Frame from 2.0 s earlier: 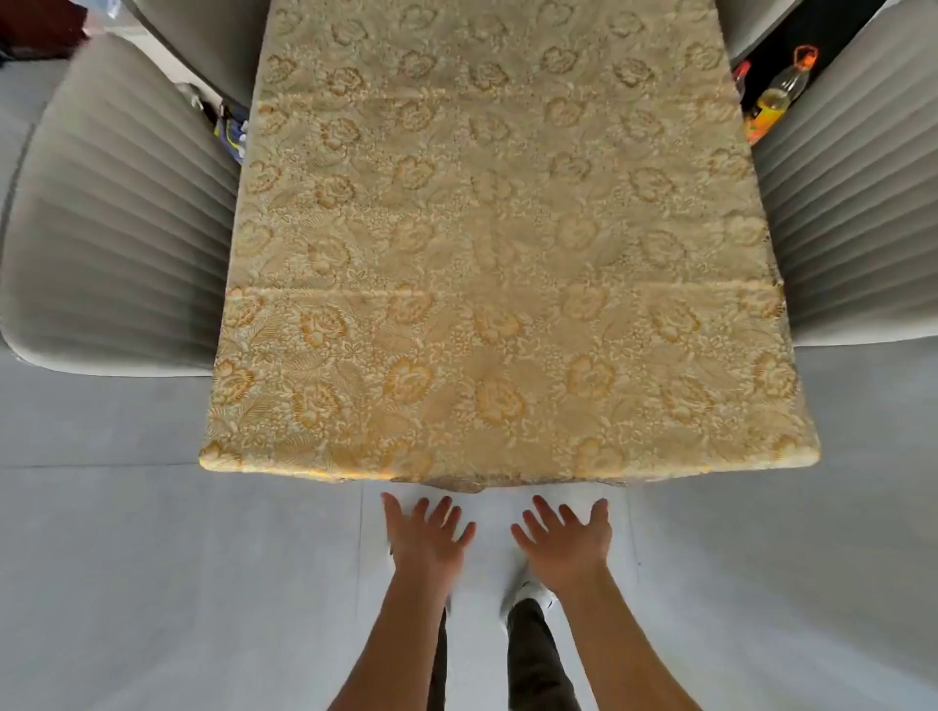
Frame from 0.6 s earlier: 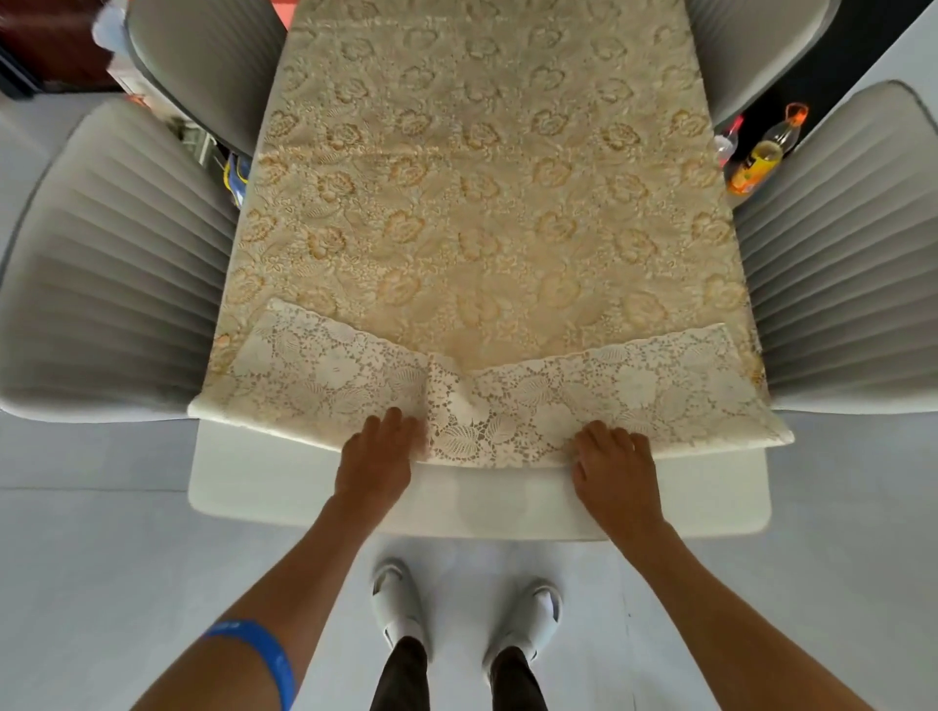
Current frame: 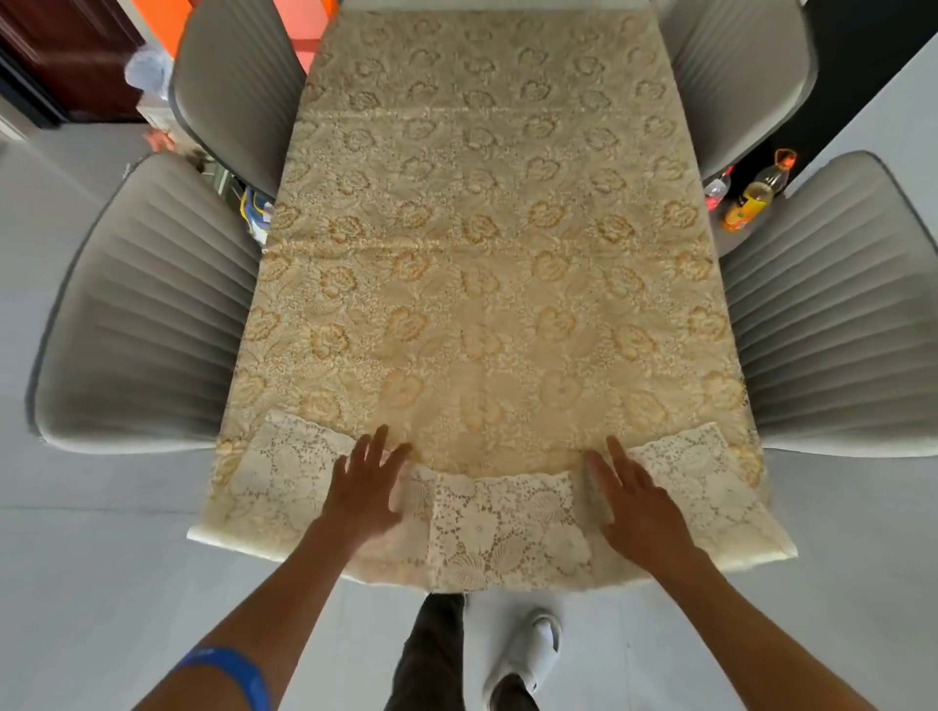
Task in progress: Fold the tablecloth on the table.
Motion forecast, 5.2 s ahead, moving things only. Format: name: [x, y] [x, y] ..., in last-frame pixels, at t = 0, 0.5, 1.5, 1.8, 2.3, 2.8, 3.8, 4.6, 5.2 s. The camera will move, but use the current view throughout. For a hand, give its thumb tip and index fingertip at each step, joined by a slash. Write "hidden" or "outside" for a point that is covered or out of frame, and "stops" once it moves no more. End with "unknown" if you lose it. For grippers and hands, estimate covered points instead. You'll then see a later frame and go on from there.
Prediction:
gold and cream lace tablecloth: [484, 271] [476, 244] [501, 303] [502, 312] [512, 313] [507, 300] [483, 316] [478, 274] [478, 274]
left hand: [397, 513]/[405, 447] [364, 373]/[361, 362] [408, 550]/[417, 542] [416, 538]/[423, 528] [350, 353]/[348, 326] [291, 318]/[278, 329] [358, 391]/[351, 381] [452, 359]/[431, 323] [461, 447]/[474, 396]
right hand: [612, 516]/[596, 445] [613, 380]/[617, 358] [669, 613]/[661, 586] [643, 558]/[632, 538] [524, 401]/[549, 357] [504, 387]/[528, 336] [619, 383]/[617, 379] [576, 364]/[584, 328] [607, 478]/[610, 428]

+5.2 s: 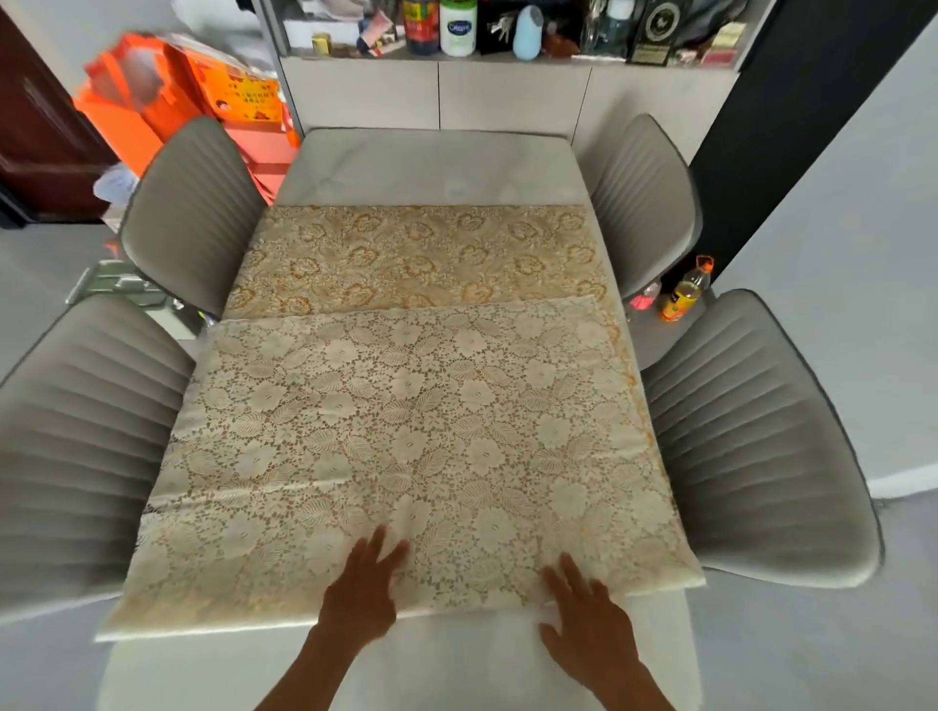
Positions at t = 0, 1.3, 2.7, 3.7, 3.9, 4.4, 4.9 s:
gold and cream lace tablecloth: [418, 403] [418, 403] [449, 385] [444, 377] [447, 371] [455, 363] [445, 367]
left hand: [387, 590]/[404, 529] [566, 390]/[522, 379] [598, 392]/[543, 370] [561, 350]/[516, 343] [577, 353]/[522, 350] [550, 342]/[521, 337] [540, 309]/[504, 302]
right hand: [538, 620]/[542, 560] [598, 321]/[577, 312] [518, 322]/[515, 314] [497, 308]/[492, 300] [498, 316]/[495, 311] [517, 289]/[530, 274] [510, 238]/[515, 240]

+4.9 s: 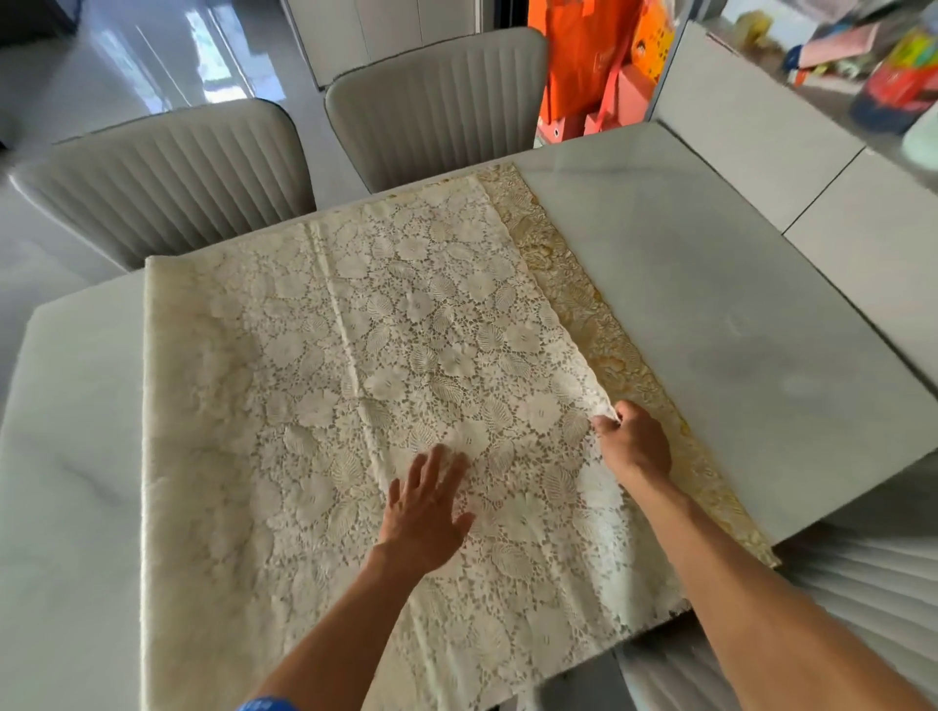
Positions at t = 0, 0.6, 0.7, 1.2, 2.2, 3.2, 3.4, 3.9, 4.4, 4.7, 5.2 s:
gold and cream lace tablecloth: [403, 418] [403, 406] [402, 400] [406, 401] [446, 429] [449, 402] stops
left hand: [474, 506]/[463, 448] [525, 489]/[502, 427] [529, 488]/[504, 428] [548, 489]/[518, 427] [283, 639]/[264, 575] [7, 600]/[48, 540] outside/[48, 551] [37, 460]/[87, 420] [158, 302]/[177, 273] [161, 350]/[201, 326] [164, 380]/[212, 363]
right hand: [604, 413]/[612, 422] [663, 428]/[670, 434] [678, 430]/[683, 439] [686, 440]/[692, 448] [466, 597]/[442, 546] [81, 601]/[130, 545] [74, 596]/[137, 550] [59, 493]/[121, 472] [144, 405]/[190, 396] [151, 367]/[197, 365] [149, 612]/[206, 640]

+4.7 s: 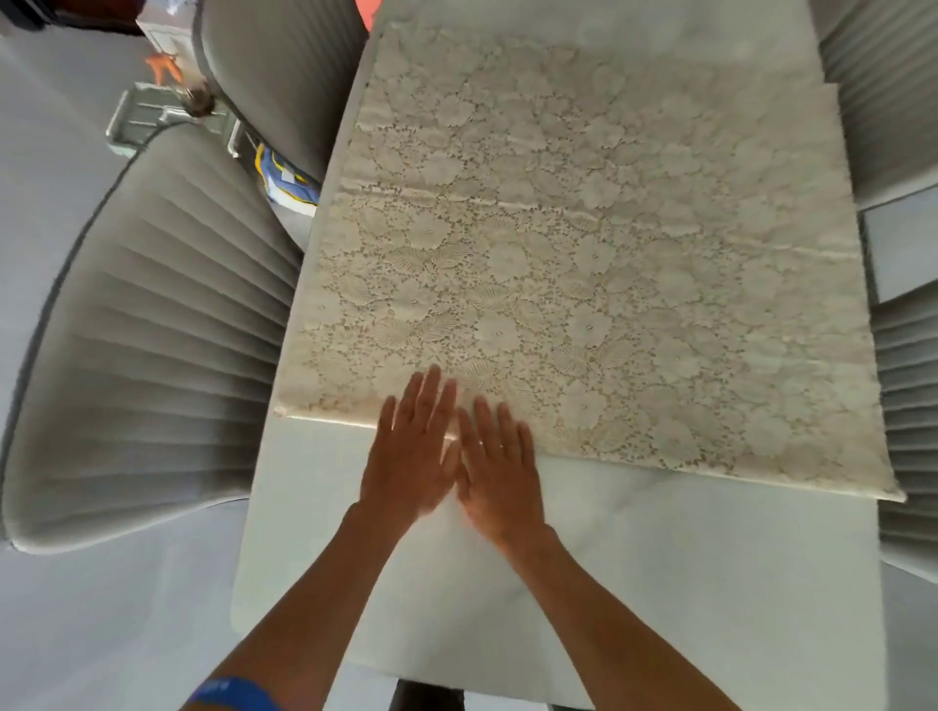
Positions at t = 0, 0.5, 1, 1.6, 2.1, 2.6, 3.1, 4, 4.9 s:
gold and cream lace tablecloth: [586, 242] [586, 242] [582, 250] [572, 406] [581, 459] [564, 383] [570, 376] [582, 344] [595, 346]
left hand: [447, 433]/[434, 383] [476, 449]/[476, 395] [438, 431]/[457, 404] [416, 611]/[424, 610] [415, 557]/[425, 557] [432, 302]/[441, 296] [454, 292]/[452, 282] [451, 224]/[459, 218] [599, 306]/[578, 263]
right hand: [458, 455]/[469, 413] [737, 495]/[761, 461] [707, 471]/[699, 436] [725, 639]/[700, 622] [795, 592]/[771, 571] [763, 359]/[747, 350] [720, 326]/[723, 328] [730, 247]/[733, 250] [664, 287]/[684, 254]

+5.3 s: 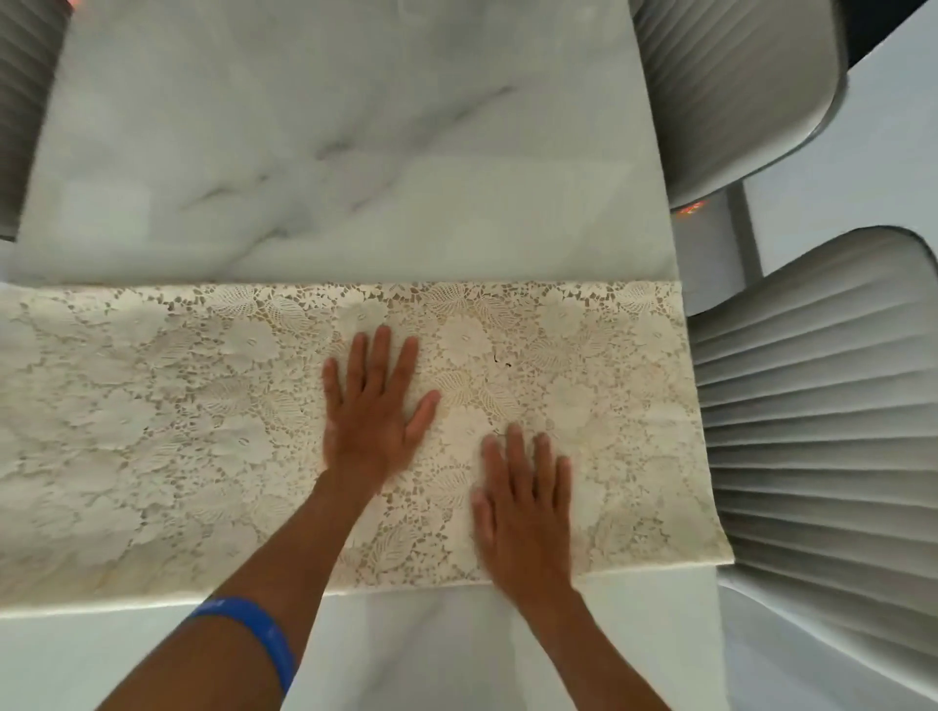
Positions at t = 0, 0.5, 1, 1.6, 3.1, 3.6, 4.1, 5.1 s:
gold and cream lace tablecloth: [352, 440] [352, 440] [328, 479] outside hidden hidden hidden hidden
left hand: [432, 393]/[405, 338] [209, 600]/[187, 544] outside unknown
right hand: [491, 497]/[509, 445] [461, 550]/[475, 488] [272, 590]/[273, 534] unknown

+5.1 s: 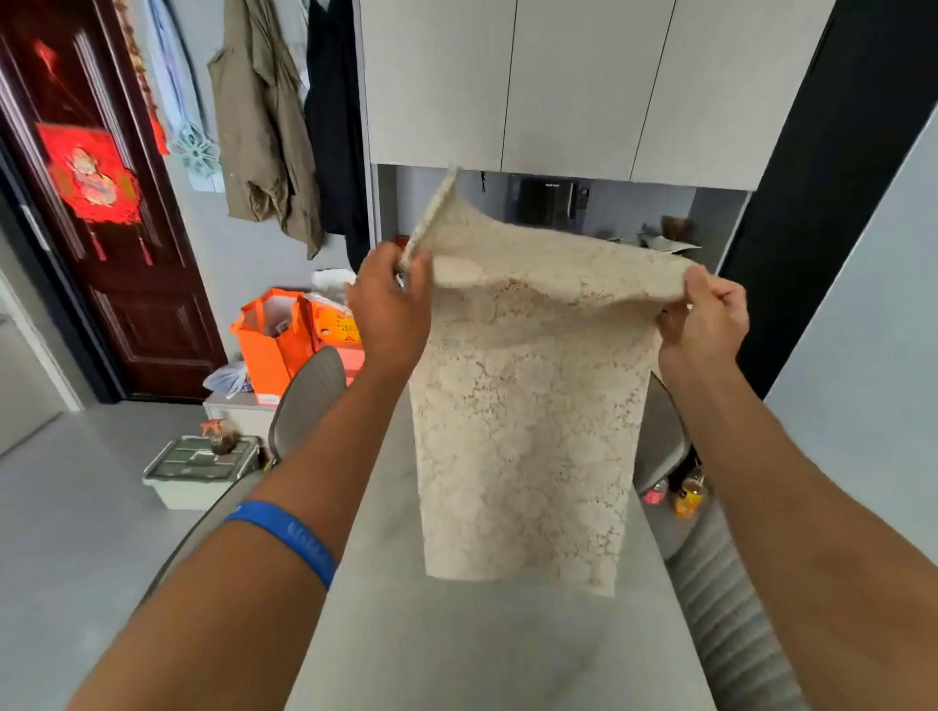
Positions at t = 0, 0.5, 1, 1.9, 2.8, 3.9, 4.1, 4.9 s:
gold and cream lace tablecloth: [531, 388] [518, 511] [514, 627] [497, 563] [534, 626] [508, 584] [505, 584] [512, 590]
left hand: [421, 257]/[404, 284] [425, 555]/[417, 574] outside outside outside [575, 621]/[564, 615] [583, 649]/[569, 617] outside
right hand: [682, 278]/[692, 288] [626, 560]/[637, 571] outside outside/[590, 705] [712, 691]/[706, 692] [572, 539]/[575, 543] [572, 542]/[575, 541] outside/[533, 673]

